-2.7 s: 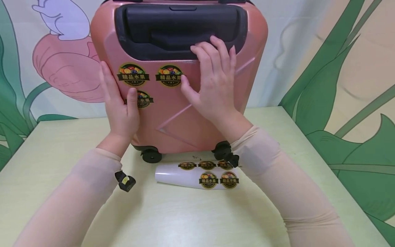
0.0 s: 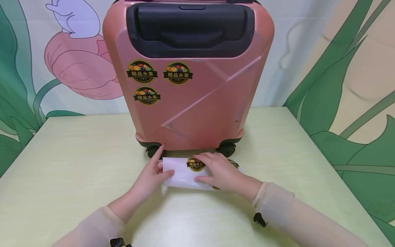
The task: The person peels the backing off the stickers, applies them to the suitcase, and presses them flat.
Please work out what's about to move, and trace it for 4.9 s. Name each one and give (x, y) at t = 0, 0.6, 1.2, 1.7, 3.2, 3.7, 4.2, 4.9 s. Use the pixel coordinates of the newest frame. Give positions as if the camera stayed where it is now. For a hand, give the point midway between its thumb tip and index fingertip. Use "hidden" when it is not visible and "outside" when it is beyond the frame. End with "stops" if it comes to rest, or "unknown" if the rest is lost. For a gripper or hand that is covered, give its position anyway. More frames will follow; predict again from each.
white sticker backing sheet: (201, 174) (199, 177) (199, 178) (200, 181) (196, 174) (193, 170) (192, 184) (192, 184)
left hand: (172, 156) (182, 172) (185, 172) (188, 174) (177, 169) (170, 154) (178, 160) (187, 161)
right hand: (195, 164) (192, 171) (192, 173) (193, 174) (201, 155) (204, 154) (200, 156) (194, 159)

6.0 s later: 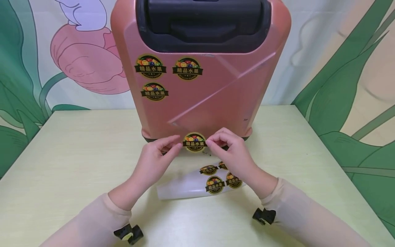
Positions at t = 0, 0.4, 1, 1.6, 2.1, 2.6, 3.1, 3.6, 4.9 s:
round black and gold fruit sticker: (194, 142) (193, 113) (186, 97) (185, 94) stops
left hand: (182, 141) (171, 133) (171, 117) (179, 114) unknown
right hand: (206, 142) (206, 118) (199, 103) (198, 100) (198, 100) unknown

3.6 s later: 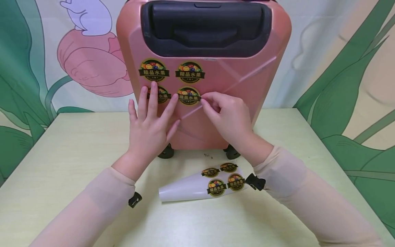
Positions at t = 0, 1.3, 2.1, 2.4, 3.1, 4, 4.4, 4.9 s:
right hand: (202, 102) (207, 64) (205, 65) unknown

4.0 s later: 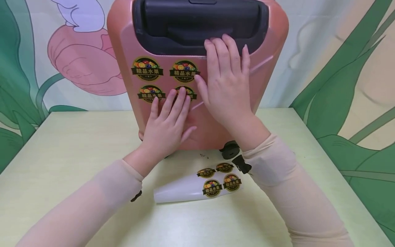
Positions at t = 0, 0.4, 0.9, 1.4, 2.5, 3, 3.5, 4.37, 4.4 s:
white sticker backing sheet: (197, 186) (197, 186) (197, 186) (197, 186) (197, 186) (199, 184) (193, 176) (188, 168) (188, 168)
round black and gold fruit sticker: (212, 189) (212, 189) (212, 189) (212, 189) (212, 189) (213, 188) (208, 177) (203, 171) (203, 171)
left hand: (194, 113) (200, 118) (199, 120) (189, 133) (178, 163) (182, 170) (191, 182) (199, 173) (199, 172)

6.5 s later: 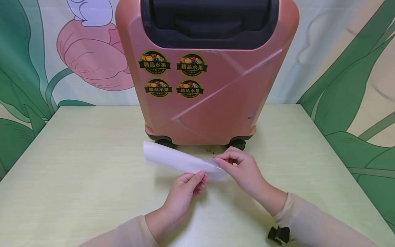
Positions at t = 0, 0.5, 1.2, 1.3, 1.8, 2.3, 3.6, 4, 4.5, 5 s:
white sticker backing sheet: (189, 164) (194, 163) (193, 171) stops
round black and gold fruit sticker: (212, 166) (212, 159) (212, 163) (210, 163) (211, 156) (210, 150) (196, 122) stops
left hand: (207, 172) (204, 174) (204, 173) (204, 168) (203, 159) (200, 153) (184, 136) stops
right hand: (213, 158) (214, 155) (214, 158) (212, 160) (211, 163) (219, 149) (206, 126) stops

